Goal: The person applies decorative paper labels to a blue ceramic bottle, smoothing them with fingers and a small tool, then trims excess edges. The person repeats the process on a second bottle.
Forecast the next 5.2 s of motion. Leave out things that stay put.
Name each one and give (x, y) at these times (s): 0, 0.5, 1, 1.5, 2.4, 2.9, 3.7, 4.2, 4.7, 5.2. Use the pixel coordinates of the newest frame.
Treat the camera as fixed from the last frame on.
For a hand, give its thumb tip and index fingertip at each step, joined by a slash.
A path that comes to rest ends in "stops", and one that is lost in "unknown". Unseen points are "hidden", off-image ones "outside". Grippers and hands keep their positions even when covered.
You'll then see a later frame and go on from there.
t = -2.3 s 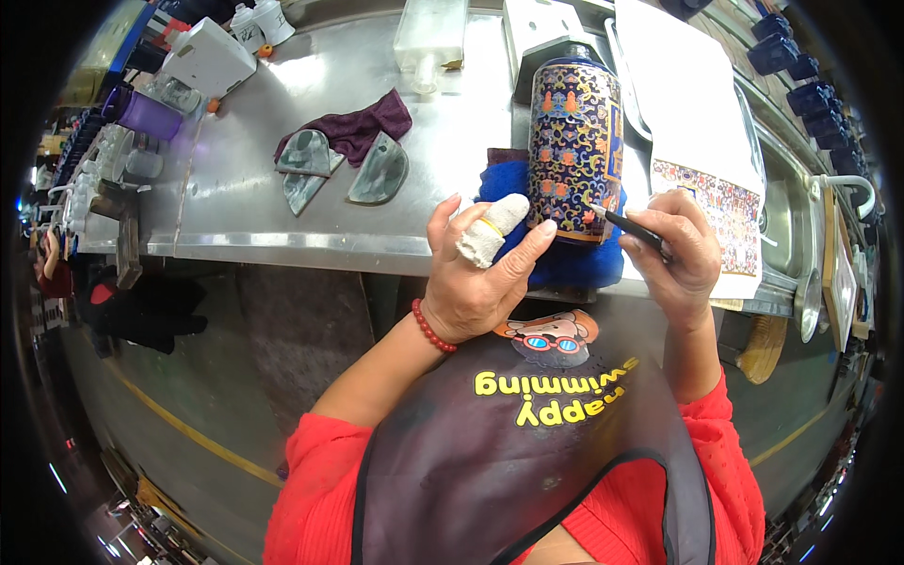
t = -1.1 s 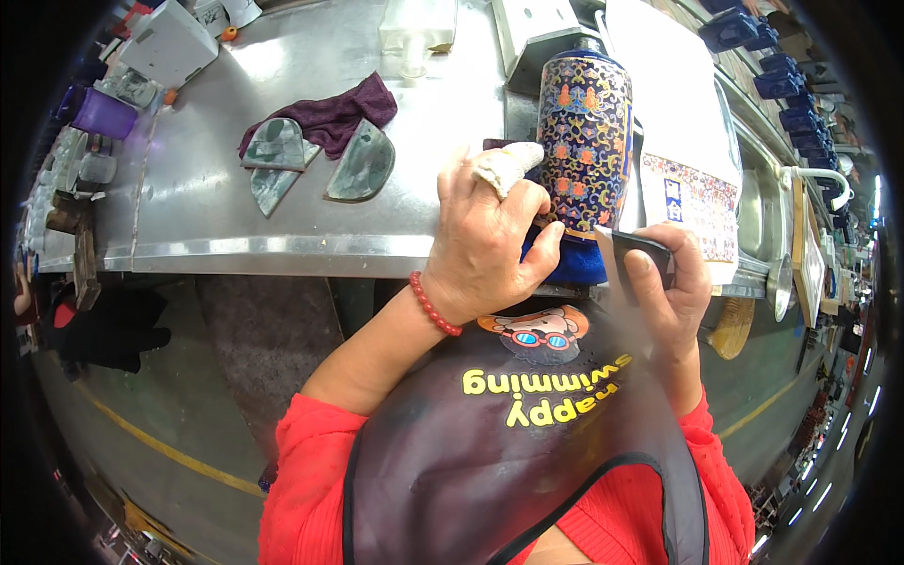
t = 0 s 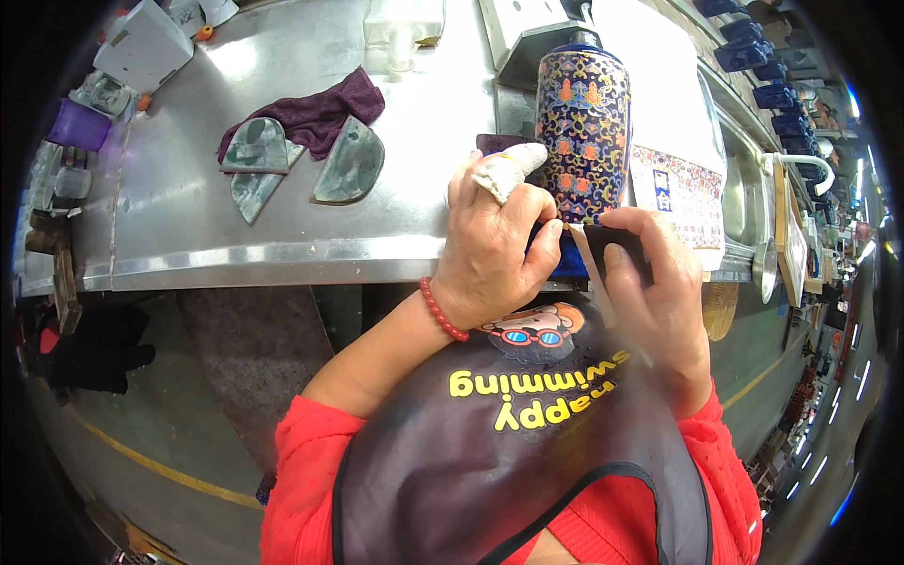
black scraper blade: (607, 256) (619, 255) (619, 256) (638, 252) (655, 118) (669, 114) (658, 125) hidden hidden hidden
left hand: (547, 223)/(543, 209) (530, 264)/(557, 224) (533, 255)/(569, 231) (529, 268)/(548, 219) (572, 241)/(581, 137) (606, 235)/(590, 139) (601, 164)/(572, 73) (600, 155)/(567, 66) (575, 247)/(610, 158) (574, 142)/(533, 49)
right hand: (617, 252)/(611, 222) (631, 252)/(622, 220) (633, 251)/(625, 220) (646, 247)/(644, 217) (650, 103)/(652, 93) (661, 95)/(659, 82) (656, 121)/(655, 97) (623, 150)/(615, 92) (610, 134)/(619, 86) (605, 134)/(612, 83)

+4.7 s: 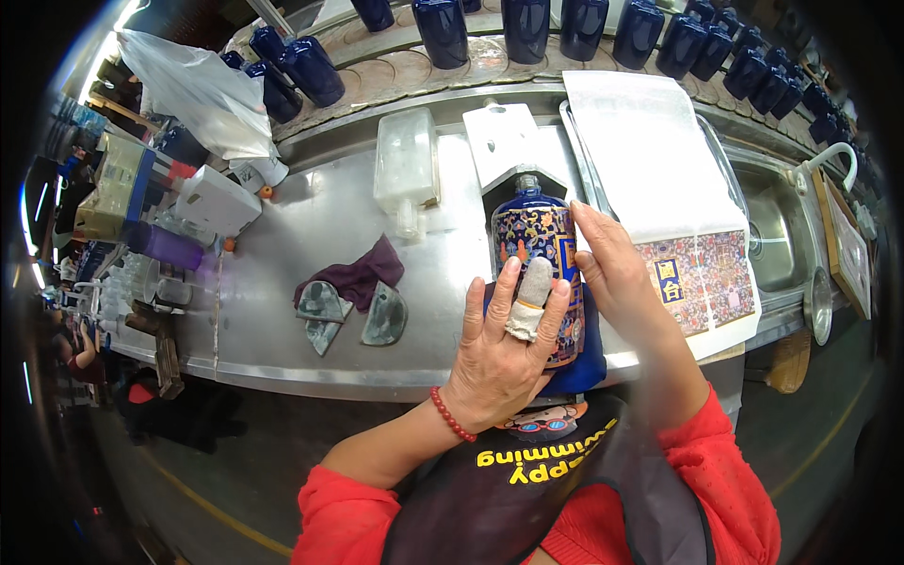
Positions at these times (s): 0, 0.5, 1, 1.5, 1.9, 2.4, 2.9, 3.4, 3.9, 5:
left hand: (562, 364)/(565, 288) (521, 289)/(484, 208) (537, 289)/(501, 211) (542, 288)/(510, 207) (549, 327)/(526, 227) (544, 349)/(523, 226) (553, 381)/(516, 279) (553, 365)/(505, 287) (541, 345)/(506, 267) (535, 288)/(492, 214)
right hand: (578, 256)/(575, 207) (566, 262)/(568, 206) (565, 264)/(563, 209) (564, 266)/(567, 207) (567, 316)/(566, 234) (567, 354)/(566, 233) (594, 263)/(594, 230) (600, 279)/(591, 254) (557, 321)/(560, 264) (554, 276)/(559, 208)

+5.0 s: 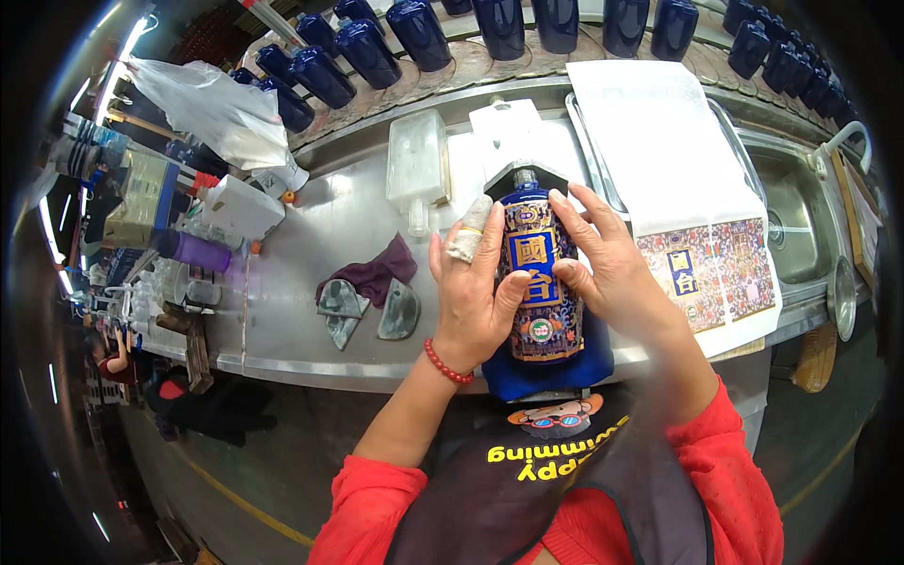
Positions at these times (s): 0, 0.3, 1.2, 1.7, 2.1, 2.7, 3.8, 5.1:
left hand: (533, 280)/(492, 209) (543, 282)/(503, 208) (549, 274)/(522, 204) (537, 326)/(523, 246) (541, 327)/(527, 246) (558, 366)/(539, 269) (548, 360)/(570, 337) (562, 331)/(526, 225)
right hand: (554, 269)/(558, 200) (554, 269)/(558, 200) (555, 273)/(558, 204) (570, 372)/(557, 325) (574, 376)/(548, 342) (586, 374)/(569, 342) (570, 346)/(578, 291) (563, 304)/(574, 226)

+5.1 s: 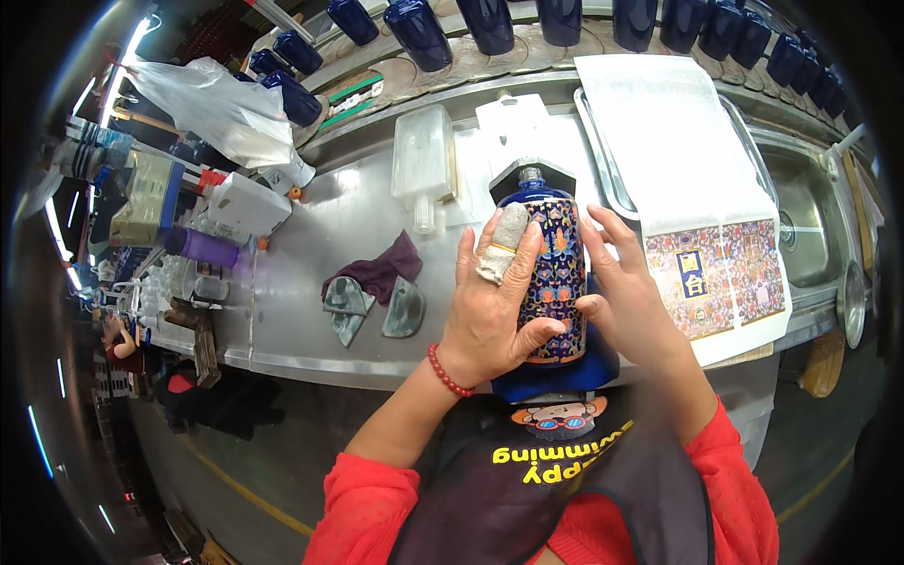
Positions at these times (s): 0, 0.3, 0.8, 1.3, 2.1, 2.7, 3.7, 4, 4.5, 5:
left hand: (566, 334)/(531, 224) (576, 327)/(532, 208) (586, 307)/(528, 198) (574, 306)/(519, 207) (569, 307)/(512, 211) (555, 327)/(519, 211) (559, 355)/(524, 213) (558, 359)/(530, 223) (559, 362)/(527, 235) (551, 353)/(522, 240)
right hand: (568, 305)/(581, 225) (560, 301)/(569, 223) (562, 299)/(568, 221) (559, 302)/(566, 222) (559, 297)/(565, 221) (568, 312)/(566, 227) (568, 351)/(571, 244) (568, 352)/(571, 243) (567, 365)/(572, 243) unknown

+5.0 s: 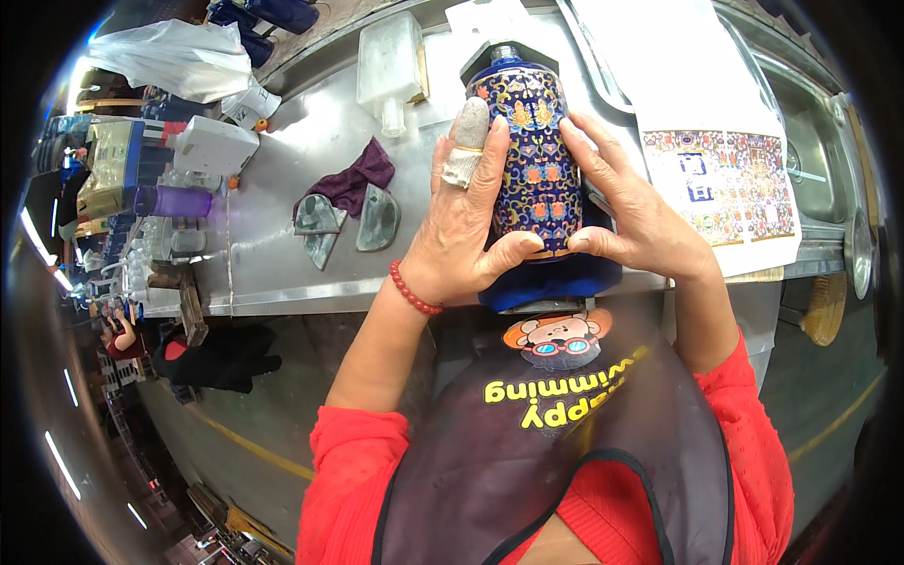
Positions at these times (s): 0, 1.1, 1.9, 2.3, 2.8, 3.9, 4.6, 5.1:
left hand: (543, 252)/(500, 123) (536, 241)/(467, 139) (573, 343)/(552, 239) (568, 303)/(509, 184) (573, 303)/(552, 201) (550, 292)/(531, 214) (558, 268)/(539, 206) (549, 262)/(534, 205)

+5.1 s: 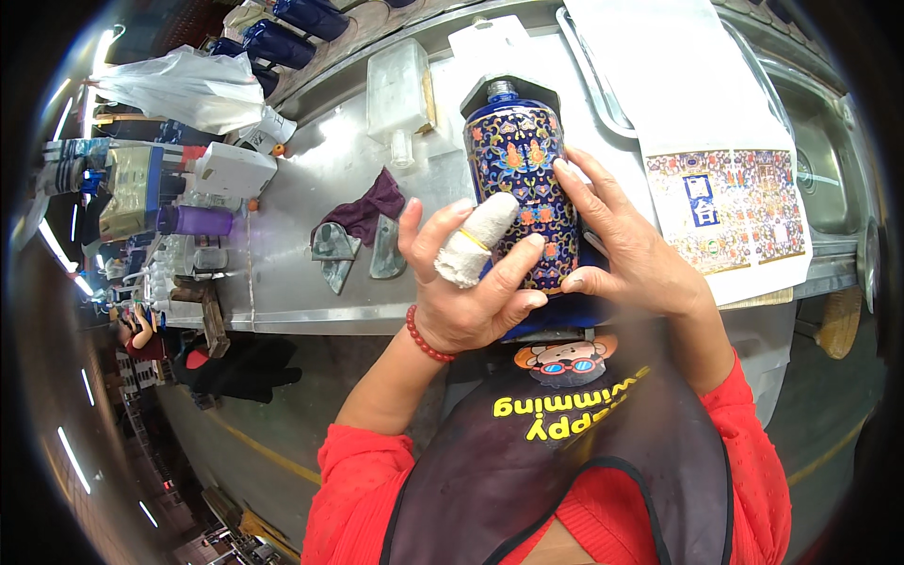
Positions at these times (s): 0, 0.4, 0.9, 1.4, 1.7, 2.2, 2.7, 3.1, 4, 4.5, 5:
black scraper blade: hidden hidden hidden hidden hidden hidden hidden hidden (612, 250) (590, 252) (589, 250)
left hand: (545, 298)/(532, 242) (547, 301)/(536, 252) (547, 299)/(536, 249) (544, 296)/(530, 248) (541, 292)/(529, 247) (538, 294)/(530, 255) (539, 288)/(528, 249) (532, 287)/(520, 253) (530, 283)/(520, 251) (519, 265)/(514, 240) (514, 259)/(514, 236)
right hand: (557, 287)/(554, 165) (557, 285)/(554, 168) (558, 283)/(554, 169) (556, 283)/(553, 169) (555, 282)/(551, 169) (556, 283)/(552, 170) (556, 283)/(552, 172) (557, 284)/(551, 171) (617, 235)/(609, 194) (595, 234)/(587, 210) (595, 235)/(586, 213)

